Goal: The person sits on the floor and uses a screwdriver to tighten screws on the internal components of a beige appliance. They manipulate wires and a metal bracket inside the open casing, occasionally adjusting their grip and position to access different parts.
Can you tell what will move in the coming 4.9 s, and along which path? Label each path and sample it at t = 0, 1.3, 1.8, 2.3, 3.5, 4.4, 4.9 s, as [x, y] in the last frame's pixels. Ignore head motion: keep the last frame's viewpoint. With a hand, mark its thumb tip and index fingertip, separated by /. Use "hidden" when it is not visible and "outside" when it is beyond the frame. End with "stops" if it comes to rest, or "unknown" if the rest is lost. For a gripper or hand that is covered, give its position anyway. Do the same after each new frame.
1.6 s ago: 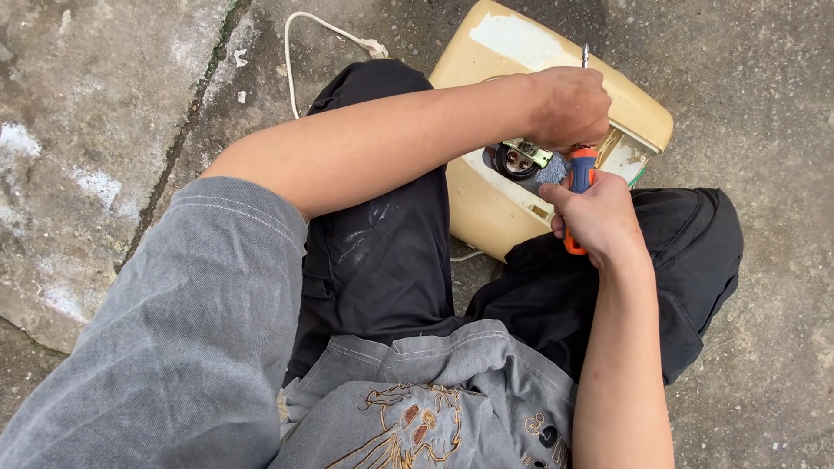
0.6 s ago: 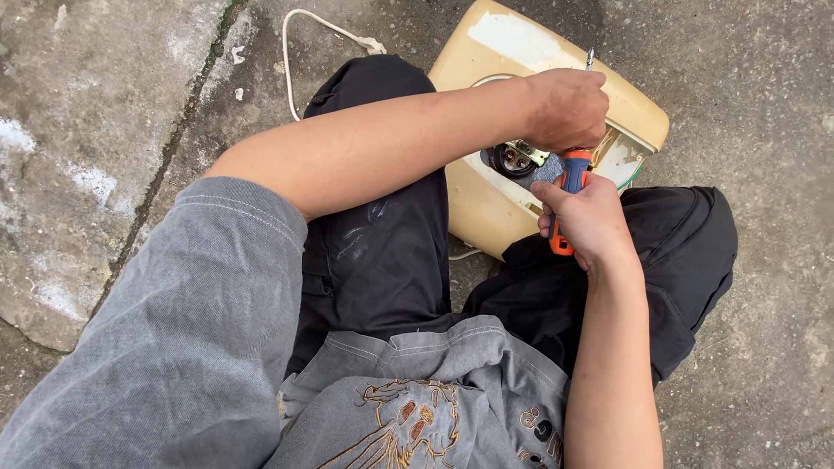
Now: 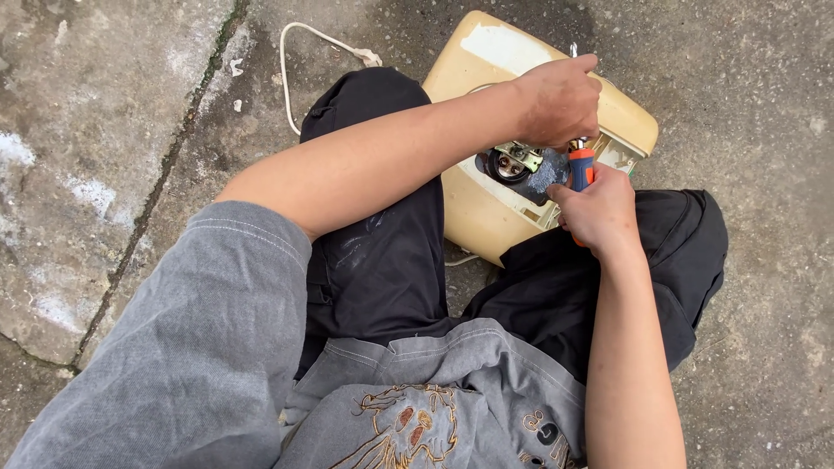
orange and blue handled driver: [581, 185] [587, 167] [581, 163] [580, 157] [578, 179] [536, 184] [550, 192]
slim chrome wrench: [575, 89] [561, 84] [557, 94] [554, 95] [576, 84] [596, 87] [606, 103]
left hand: [564, 142]/[558, 131] [546, 128]/[554, 122] [539, 93]/[543, 93] [544, 88]/[544, 91] [568, 122]/[553, 124] [557, 133]/[539, 131] [574, 145]/[561, 140]
right hand: [556, 195]/[568, 197] [572, 191]/[582, 193] [582, 191]/[581, 187] [584, 178]/[587, 173] [558, 190]/[562, 191] [511, 177]/[518, 181] [522, 184]/[529, 190]

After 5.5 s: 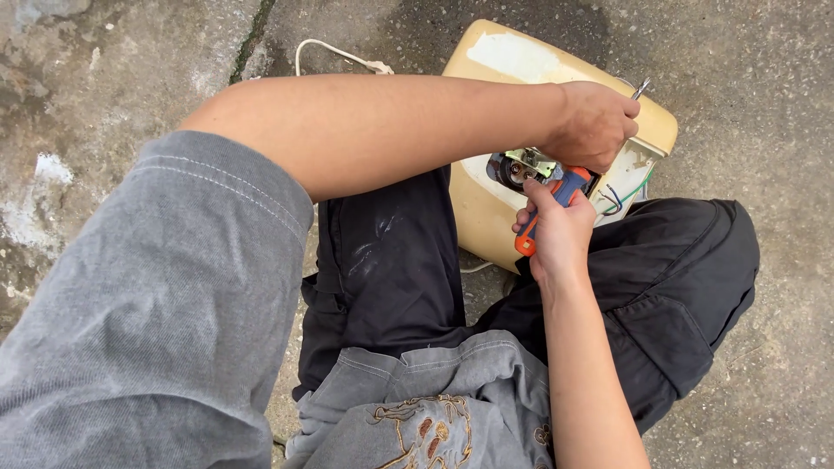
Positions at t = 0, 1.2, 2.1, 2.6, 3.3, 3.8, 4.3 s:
orange and blue handled driver: [560, 198] [576, 192] [580, 152] [578, 180] [545, 185] [547, 184] [551, 182]
slim chrome wrench: [618, 117] [579, 95] [540, 91] [578, 86] [609, 104] [601, 97] [603, 90]
left hand: [580, 151]/[573, 141] [591, 98]/[577, 105] [530, 142]/[533, 113] [554, 131]/[554, 127] [569, 139]/[561, 130] [562, 136]/[557, 129] [563, 134]/[558, 125]
right hand: [530, 183]/[543, 190] [555, 208]/[558, 211] [569, 181]/[575, 187] [551, 188]/[556, 189] [520, 174]/[528, 176] [521, 179]/[529, 180] [525, 180]/[534, 180]

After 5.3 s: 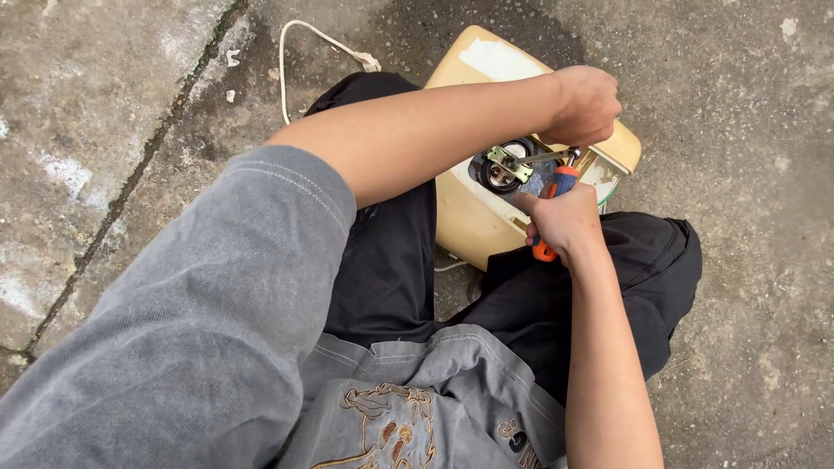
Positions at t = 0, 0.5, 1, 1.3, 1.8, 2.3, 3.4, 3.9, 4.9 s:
orange and blue handled driver: [560, 198] [591, 183] [568, 174] [555, 194] [539, 218] [596, 185] [516, 208] [520, 206] [573, 189]
slim chrome wrench: [586, 115] [564, 116] [553, 96] [575, 107] [564, 134] [573, 116] [574, 142] [573, 140] [535, 130]
left hand: [572, 127]/[570, 121] [567, 117]/[556, 123] [546, 142]/[538, 119] [558, 141]/[551, 133] [548, 153]/[547, 142] [561, 126]/[555, 122] [551, 154]/[546, 154] [549, 152]/[547, 149] [549, 141]/[539, 150]
right hand: [526, 200]/[539, 204] [581, 208]/[588, 210] [551, 198]/[559, 198] [524, 198]/[534, 197] [510, 215]/[519, 220] [576, 203]/[584, 208] [490, 195]/[500, 203] [493, 196]/[501, 204] [570, 217]/[573, 213]

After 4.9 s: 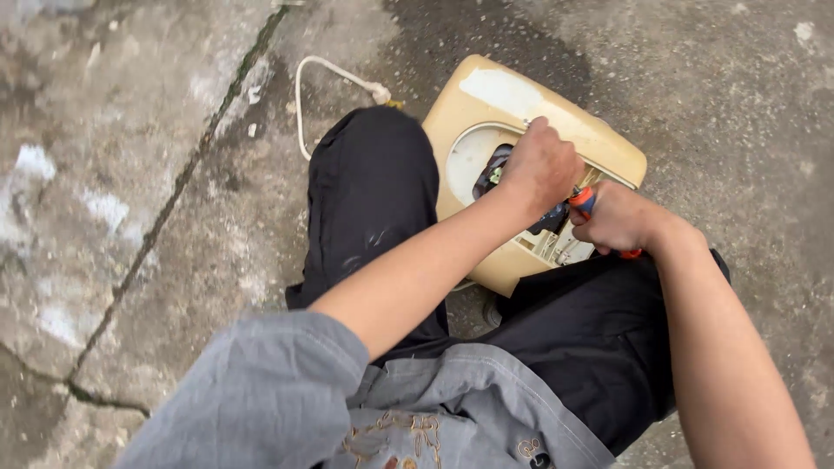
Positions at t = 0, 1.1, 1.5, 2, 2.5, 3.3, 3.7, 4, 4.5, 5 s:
orange and blue handled driver: [589, 208] [524, 217] [521, 213] [533, 222] [563, 225] [561, 223] [534, 229] [539, 231] [581, 217] [532, 232]
slim chrome wrench: [547, 151] [576, 146] [573, 145] [577, 154] [580, 145] [590, 143] [579, 159] [575, 156] [557, 166] [572, 159]
left hand: [562, 161]/[553, 170] [559, 163]/[549, 160] [554, 164]/[543, 161] [564, 169]/[553, 165] [578, 154]/[564, 160] [579, 164]/[566, 155] [566, 178]/[554, 173] [566, 171]/[553, 171] [569, 172]/[564, 182] [559, 174]/[545, 173]
right hand: [588, 237]/[591, 232] [496, 213]/[504, 215] [489, 210]/[499, 212] [498, 218]/[511, 222] [538, 238]/[544, 237] [529, 230]/[546, 228] [502, 231]/[515, 234] [511, 235]/[519, 237] [570, 241]/[585, 248] [499, 235]/[513, 238]

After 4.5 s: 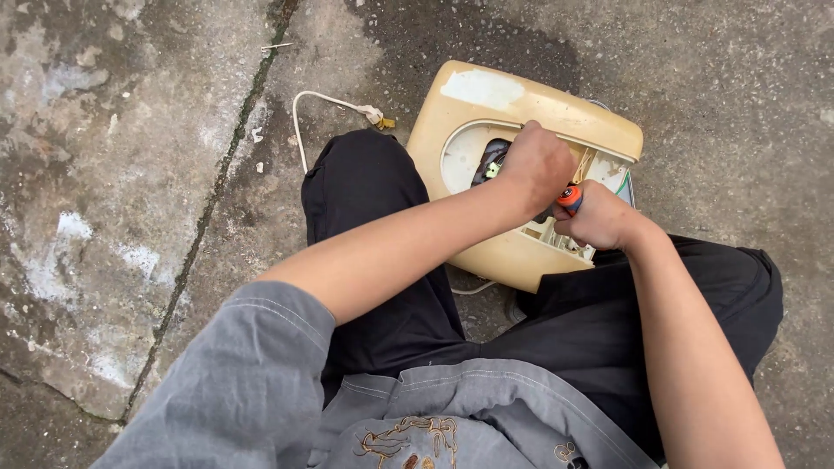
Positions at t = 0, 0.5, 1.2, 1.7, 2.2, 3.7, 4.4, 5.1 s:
orange and blue handled driver: [572, 203] [521, 226] [511, 225] [571, 202] [530, 228] [573, 205] [532, 232] [521, 234]
slim chrome wrench: [542, 155] [556, 146] [559, 149] [537, 145] [558, 143] [540, 144] [539, 145] [548, 144]
left hand: [555, 159]/[553, 169] [545, 162]/[531, 165] [547, 169]/[536, 165] [543, 155]/[539, 164] [548, 163]/[537, 163] [550, 156]/[546, 163] [545, 161]/[536, 167] [541, 166]/[528, 165]
right hand: [565, 229]/[580, 234] [488, 234]/[502, 235] [479, 227]/[491, 232] [559, 232]/[572, 235] [503, 238]/[509, 240] [562, 237]/[574, 237] [508, 243]/[513, 246] [491, 246]/[498, 248]

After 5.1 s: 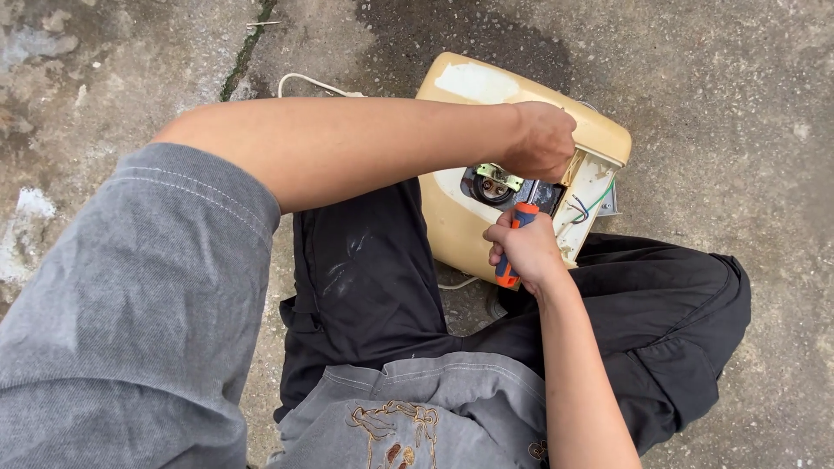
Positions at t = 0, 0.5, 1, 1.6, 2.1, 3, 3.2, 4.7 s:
orange and blue handled driver: [520, 225] [507, 223] [564, 207] [560, 215] [501, 228] [547, 211] [541, 216] [507, 218]
slim chrome wrench: [550, 141] [553, 147] [535, 147] [543, 135] [535, 146] [530, 139] [526, 148] [555, 143]
right hand: [490, 236]/[497, 238] [475, 230]/[485, 233] [553, 225]/[560, 230] [541, 239]/[541, 238] [474, 233]/[478, 235] [536, 230]/[533, 232] [531, 233]/[531, 235] [480, 218]/[484, 225]

